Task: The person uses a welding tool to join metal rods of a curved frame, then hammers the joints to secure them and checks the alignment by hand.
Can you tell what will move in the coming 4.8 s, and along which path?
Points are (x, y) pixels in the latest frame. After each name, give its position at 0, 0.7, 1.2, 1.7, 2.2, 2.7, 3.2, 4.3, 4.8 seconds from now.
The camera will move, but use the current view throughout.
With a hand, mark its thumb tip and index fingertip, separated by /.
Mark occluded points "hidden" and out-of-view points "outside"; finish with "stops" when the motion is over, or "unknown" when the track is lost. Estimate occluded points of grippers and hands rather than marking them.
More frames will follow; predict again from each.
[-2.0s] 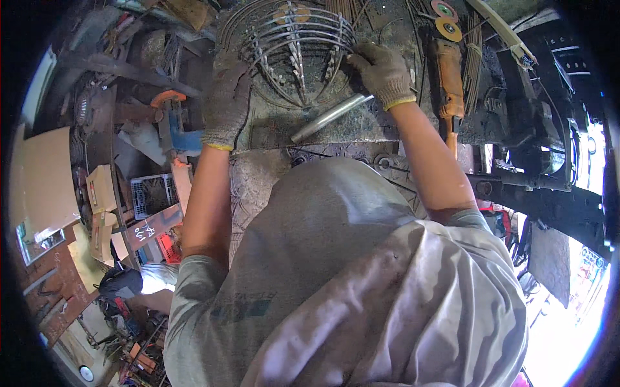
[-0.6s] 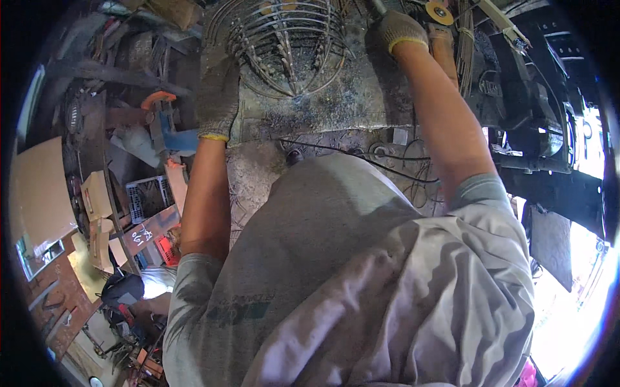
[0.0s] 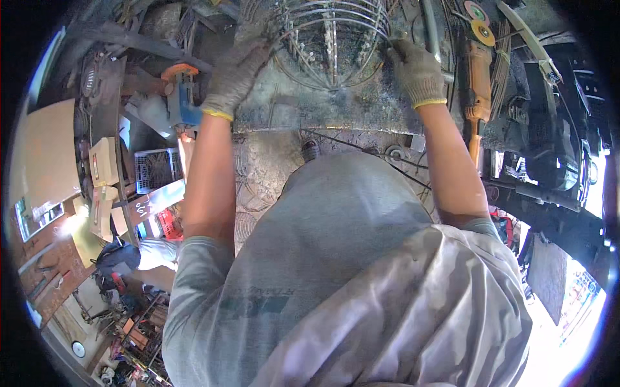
curved metal rod: (331, 18) (335, 18) (332, 19) (331, 22) (331, 22) (329, 21) (329, 21) (331, 36) (331, 42)
left hand: (263, 53)/(262, 42) (271, 54)/(266, 43) (270, 52)/(264, 41) (272, 53)/(264, 45) (262, 59)/(261, 47) (264, 57)/(259, 47) (262, 57)/(257, 45) (265, 61)/(260, 51) (264, 65)/(259, 57)
right hand: (390, 50)/(392, 42) (397, 61)/(399, 48) (402, 53)/(408, 41) (393, 59)/(394, 53) (395, 57)/(396, 54) (409, 56)/(404, 47) (390, 57)/(394, 49) (394, 60)/(395, 55) (395, 62)/(398, 58)

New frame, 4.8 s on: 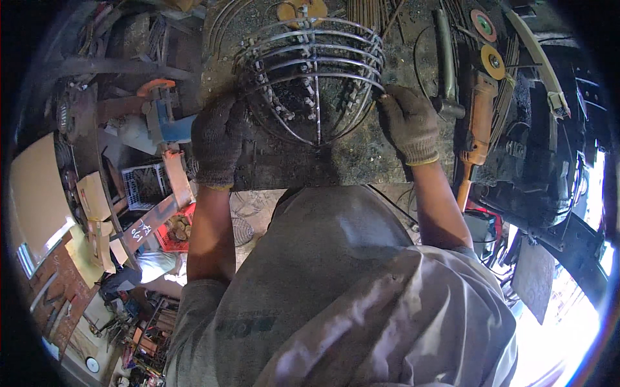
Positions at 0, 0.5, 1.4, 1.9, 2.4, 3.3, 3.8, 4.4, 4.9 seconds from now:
curved metal rod: (313, 75) (313, 74) (312, 73) (312, 74) (312, 73) (312, 73) (311, 66) (270, 68) (271, 54)
left hand: (238, 108)/(232, 96) (241, 105)/(234, 94) (239, 105)/(234, 93) (240, 104)/(235, 93) (240, 106)/(236, 93) (240, 106)/(235, 94) (237, 101)/(230, 90) (224, 97)/(221, 84) (221, 93)/(217, 80)
right hand: (387, 97)/(390, 90) (386, 97)/(387, 90) (385, 97)/(386, 89) (386, 97)/(388, 88) (386, 96)/(387, 89) (429, 125)/(438, 107) (490, 191)/(497, 185) (524, 224)/(523, 224) (517, 213)/(519, 206)

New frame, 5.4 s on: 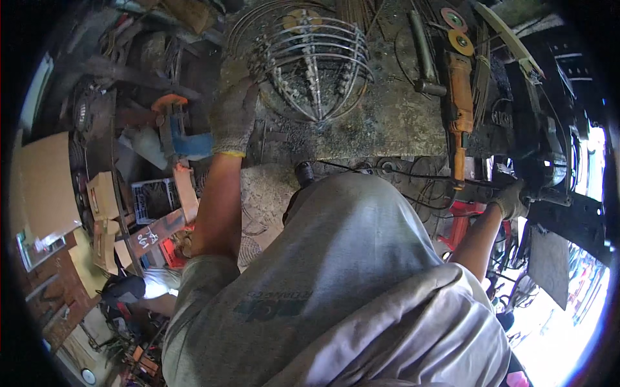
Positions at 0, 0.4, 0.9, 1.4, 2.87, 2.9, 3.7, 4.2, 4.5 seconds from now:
welding electrode holder with rod: (539, 194) (544, 202) (545, 208) (539, 207) (509, 84) (508, 82) (512, 88) (539, 192) (522, 140)
left hand: (254, 87)/(248, 80) (254, 86)/(249, 77) (254, 87)/(247, 79) (253, 89)/(250, 79) (252, 92)/(250, 82) (251, 92)/(250, 82) (238, 103)/(246, 83) (252, 92)/(248, 83) (257, 92)/(252, 82)
right hand: (519, 177)/(523, 198) (530, 180)/(534, 187) (529, 188)/(534, 199) (529, 195)/(532, 190) (509, 126)/(510, 108) (508, 126)/(509, 107) (515, 129)/(500, 123) (528, 223)/(519, 208) (519, 183)/(508, 175)

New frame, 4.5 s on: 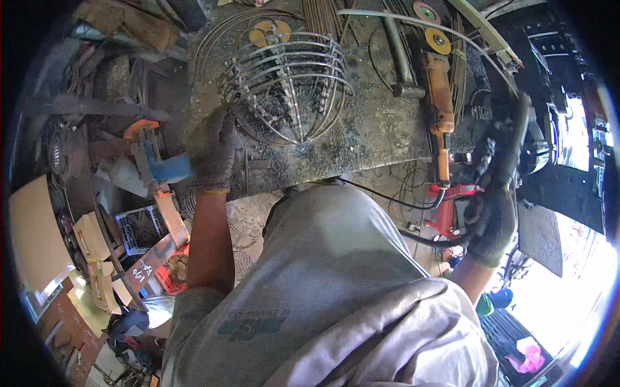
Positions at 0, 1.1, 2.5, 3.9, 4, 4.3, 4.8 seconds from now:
welding electrode holder with rod: (509, 150) (478, 78) (482, 78) hidden hidden (482, 75) (480, 77)
left hand: (231, 118)/(224, 107) (221, 130)/(222, 108) (222, 126)/(223, 107) (225, 129)/(221, 111) (225, 129)/(221, 111) (224, 130)/(221, 113) (217, 132)/(219, 113)
right hand: (504, 184)/(493, 175) (485, 115)/(480, 97) (486, 116)/(481, 97) (480, 113)/(476, 94) (481, 115)/(477, 96) (486, 121)/(485, 99) (482, 120)/(481, 97)

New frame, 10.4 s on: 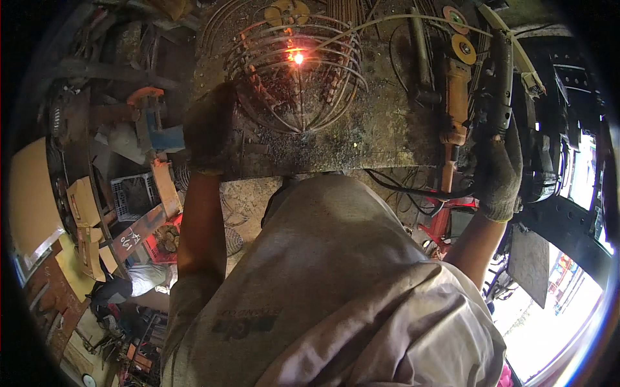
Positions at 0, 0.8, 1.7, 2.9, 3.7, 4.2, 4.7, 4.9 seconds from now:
curved metal rod: (299, 62) hidden (299, 61) hidden (263, 48) (244, 49) (241, 49) (273, 49)
welding electrode holder with rod: (499, 89) (504, 94) (502, 90) (544, 140) (524, 270) (532, 209) (527, 195) (527, 207)
left hand: (224, 103)/(224, 83) (226, 106)/(226, 85) (225, 105)/(225, 82) (225, 101)/(218, 80) (223, 83)/(217, 64) (208, 91)/(201, 78) (196, 95)/(193, 79) (216, 90)/(215, 77)
right hand: (496, 133)/(495, 113) (498, 135)/(488, 126) (496, 135)/(491, 113) (518, 170)/(514, 154) (519, 270)/(520, 265) (526, 218)/(524, 208) (514, 190)/(512, 184) (514, 206)/(515, 192)

